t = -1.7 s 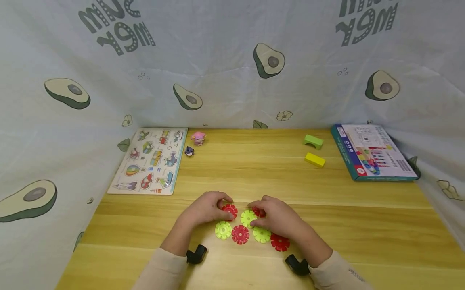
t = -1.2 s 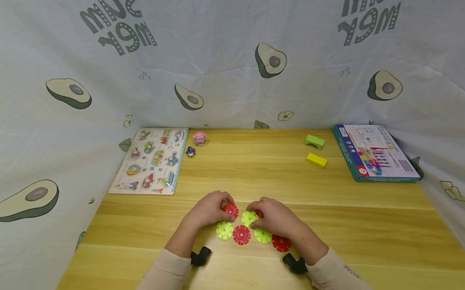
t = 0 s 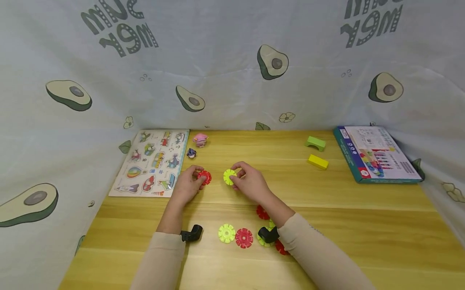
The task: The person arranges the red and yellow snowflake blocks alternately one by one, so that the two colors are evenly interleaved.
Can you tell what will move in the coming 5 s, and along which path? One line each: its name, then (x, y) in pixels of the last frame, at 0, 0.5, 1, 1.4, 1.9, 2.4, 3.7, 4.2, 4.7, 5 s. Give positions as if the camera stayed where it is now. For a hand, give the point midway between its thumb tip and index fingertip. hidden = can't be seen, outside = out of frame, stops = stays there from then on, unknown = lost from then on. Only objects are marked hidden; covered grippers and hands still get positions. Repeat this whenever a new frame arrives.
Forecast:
yellow snowflake block: (230, 177) (223, 176) stops
red snowflake block: (244, 238) (244, 238) (244, 238) (244, 238) (244, 238) (244, 238) (245, 236) (240, 182) (235, 178) (235, 179)
left hand: (213, 174) (211, 178) (213, 176) (213, 177) (227, 180) (233, 177) stops
right hand: (239, 175) (232, 175) (230, 178) (229, 177) (240, 197) (253, 239) (251, 236) (248, 181) (244, 176) (245, 178)

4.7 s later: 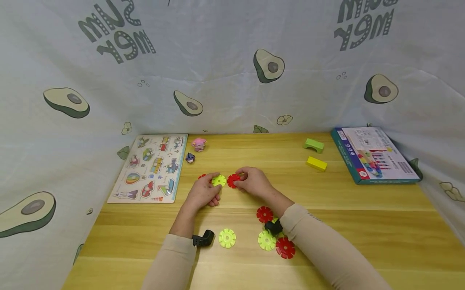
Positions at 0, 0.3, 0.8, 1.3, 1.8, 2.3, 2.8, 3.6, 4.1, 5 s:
yellow snowflake block: (227, 238) (227, 238) (227, 238) (227, 238) (227, 238) (228, 238) (229, 237) (250, 184) stops
left hand: (229, 181) (229, 181) (231, 181) (239, 185) (243, 181) stops
right hand: (243, 179) (244, 181) (243, 185) (242, 222) (237, 238) (236, 242) (238, 237) (259, 182) (258, 182) (261, 187)

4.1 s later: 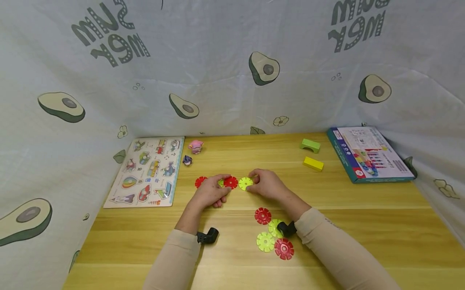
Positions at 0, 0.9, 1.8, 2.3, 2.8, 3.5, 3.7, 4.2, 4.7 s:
red snowflake block: (263, 216) (263, 216) (263, 216) (263, 216) (267, 206) (262, 183) stops
left hand: (240, 183) (242, 185) (257, 182) (256, 183) (257, 184) (257, 184) (257, 184) (256, 183) (266, 187)
right hand: (256, 183) (259, 188) (272, 215) (270, 218) (276, 204) (271, 183) (271, 183) (272, 185) (275, 209)

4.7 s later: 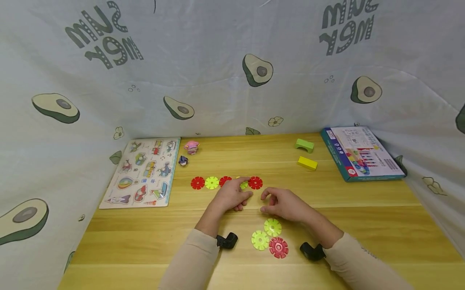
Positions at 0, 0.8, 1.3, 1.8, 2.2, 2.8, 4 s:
yellow snowflake block: (260, 240) (260, 240) (262, 239) (264, 219) (272, 188) (269, 184) (272, 184)
right hand: (270, 207) (267, 245) (269, 243) (272, 218) (282, 187) (280, 183) (286, 249)

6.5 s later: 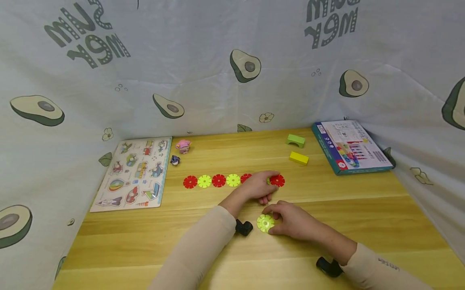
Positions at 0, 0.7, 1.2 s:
yellow snowflake block: (266, 222) (268, 225) (290, 186)
right hand: (275, 226) (278, 224) (300, 188)

